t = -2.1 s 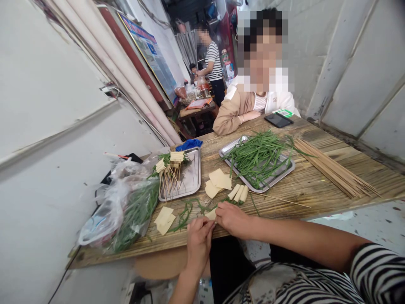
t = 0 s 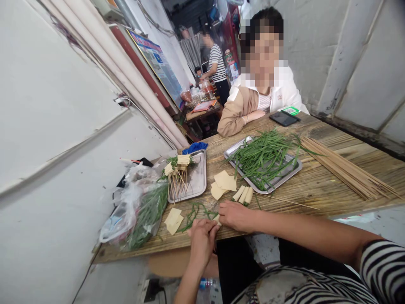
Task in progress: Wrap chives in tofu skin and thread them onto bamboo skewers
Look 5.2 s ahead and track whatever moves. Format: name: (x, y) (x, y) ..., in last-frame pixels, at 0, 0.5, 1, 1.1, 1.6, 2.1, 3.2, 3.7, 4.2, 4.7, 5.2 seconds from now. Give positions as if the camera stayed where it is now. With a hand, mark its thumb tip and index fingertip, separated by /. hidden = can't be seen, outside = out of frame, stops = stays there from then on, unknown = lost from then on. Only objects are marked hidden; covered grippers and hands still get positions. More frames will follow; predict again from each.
tofu skin roll with chives: (217, 220) (216, 222) (215, 221) (215, 220) (216, 220) hidden (218, 212) (211, 213) (216, 208) stops
bamboo skewer with tofu rolls: (249, 195) (249, 195) (249, 195) (249, 195) (249, 195) (249, 195) (256, 207) (261, 204) (238, 213) (231, 211) (232, 212)
left hand: (217, 224)/(220, 227) (215, 228)/(216, 223) (214, 224)/(217, 225) (215, 224)/(217, 224) (213, 221)/(217, 221) (214, 220)/(216, 215) (213, 216)/(216, 217) (208, 216)/(210, 215) (213, 212)/(214, 215) stops
right hand: (222, 225)/(224, 223) (222, 223)/(227, 224) (220, 224)/(225, 223) (221, 224)/(225, 224) (217, 219)/(222, 219) (217, 217)/(222, 217) (291, 212)/(286, 215) (297, 206)/(292, 210) (268, 213)/(267, 218) (260, 213)/(259, 218) (261, 218)/(260, 224)

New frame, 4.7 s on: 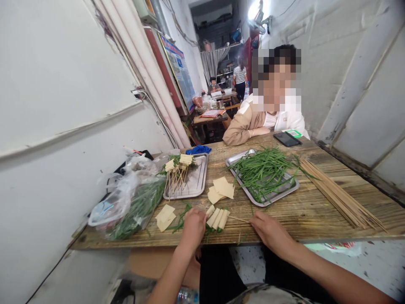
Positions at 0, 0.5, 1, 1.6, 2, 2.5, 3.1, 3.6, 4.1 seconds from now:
bamboo skewer with tofu rolls: (225, 218) (225, 219) (223, 218) (218, 213) (218, 214) (219, 213) (220, 213) (218, 214) (217, 214)
left hand: (206, 214)/(206, 219) (206, 214)/(207, 220) (206, 214)/(208, 222) (204, 213)/(207, 216) (211, 216)/(208, 209) (213, 219)/(211, 209) (214, 219)/(212, 209) unknown
right hand: (254, 223)/(252, 229) (254, 228)/(252, 234) (250, 226)/(249, 233) (244, 215)/(243, 221) (244, 219)/(244, 225) (243, 222)/(238, 224) (236, 222)/(235, 223) (357, 191)/(361, 196) (347, 184)/(355, 191)

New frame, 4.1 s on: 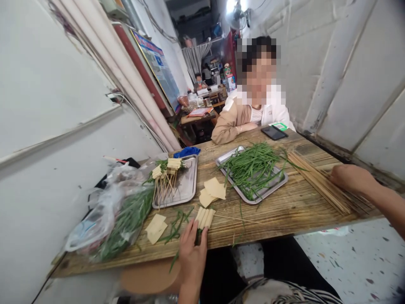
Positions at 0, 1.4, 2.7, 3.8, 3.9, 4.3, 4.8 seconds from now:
bamboo skewer: (320, 171) (234, 228) (227, 224) (224, 223) stops
right hand: (331, 171)/(339, 178) (268, 241)/(247, 233) (253, 227)/(236, 223) (245, 226)/(230, 223) (244, 226)/(230, 223) (240, 226)/(228, 223) (239, 228)/(226, 225)

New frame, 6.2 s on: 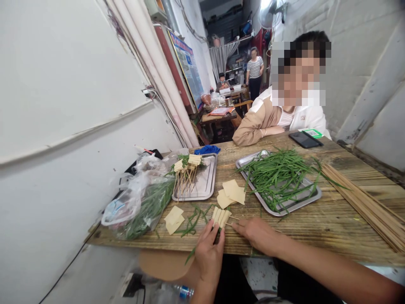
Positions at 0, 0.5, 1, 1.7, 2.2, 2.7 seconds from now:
tofu skin roll with chives: (215, 215) (215, 215) (205, 220) (183, 187) (170, 161) hidden
bamboo skewer with tofu rolls: (227, 217) (227, 218) (221, 221) (194, 192) (174, 169) (174, 180)
bamboo skewer: (233, 225) (237, 224) (232, 227) (204, 203) (174, 174) (172, 189)
left hand: (221, 232)/(218, 224) (222, 232)/(217, 221) (203, 237)/(198, 226) (181, 238)/(185, 229) unknown
right hand: (243, 232)/(234, 228) (248, 227)/(249, 222) (249, 233)/(245, 230) (209, 210)/(214, 214) (172, 177)/(172, 182) (235, 184)/(235, 187)

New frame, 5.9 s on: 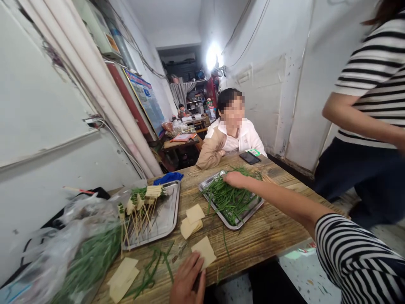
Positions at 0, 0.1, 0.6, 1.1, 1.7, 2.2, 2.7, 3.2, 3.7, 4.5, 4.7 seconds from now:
small bunch of chives: hidden hidden (215, 191) (226, 197) (226, 202) (209, 195) (209, 205) (227, 200) (228, 196) (226, 202) (222, 205)
left hand: (202, 273)/(205, 260) (200, 273)/(204, 259) (220, 196)/(209, 190) (228, 199)/(231, 193) (228, 200)/(227, 203) (205, 197)/(205, 200) (205, 207)/(205, 211) (227, 199)/(227, 206) (230, 198)/(226, 186) (224, 186)/(234, 189) (222, 187)/(229, 197)
right hand: (227, 180)/(226, 181) (227, 178)/(226, 180) (222, 192)/(221, 194) (231, 195)/(230, 197) (232, 197)/(231, 199) (245, 187)/(243, 188) (215, 207)/(218, 207) (232, 194)/(235, 196) (239, 187)/(241, 189) (224, 193)/(225, 197) (219, 194)/(222, 197)

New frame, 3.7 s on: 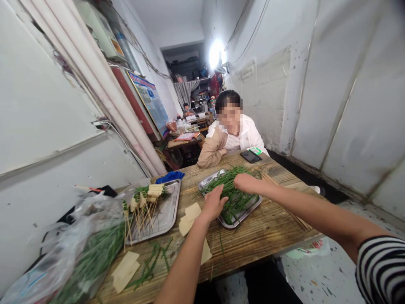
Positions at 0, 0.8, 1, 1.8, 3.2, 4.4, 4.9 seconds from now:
small bunch of chives: (225, 195) (220, 202) (215, 204) (186, 237) (179, 235) (173, 251) (182, 238)
left hand: (227, 198)/(224, 185) (218, 186)/(229, 189) (216, 187)/(222, 197) (197, 230)/(192, 236) (169, 241)/(173, 235) (164, 245)/(169, 248) (181, 225)/(179, 237)
right hand: (236, 186)/(238, 188) (218, 193)/(219, 197) (212, 194)/(216, 197) (198, 231)/(187, 221) (190, 234)/(184, 238) (183, 254)/(176, 260) (186, 274)/(176, 268)

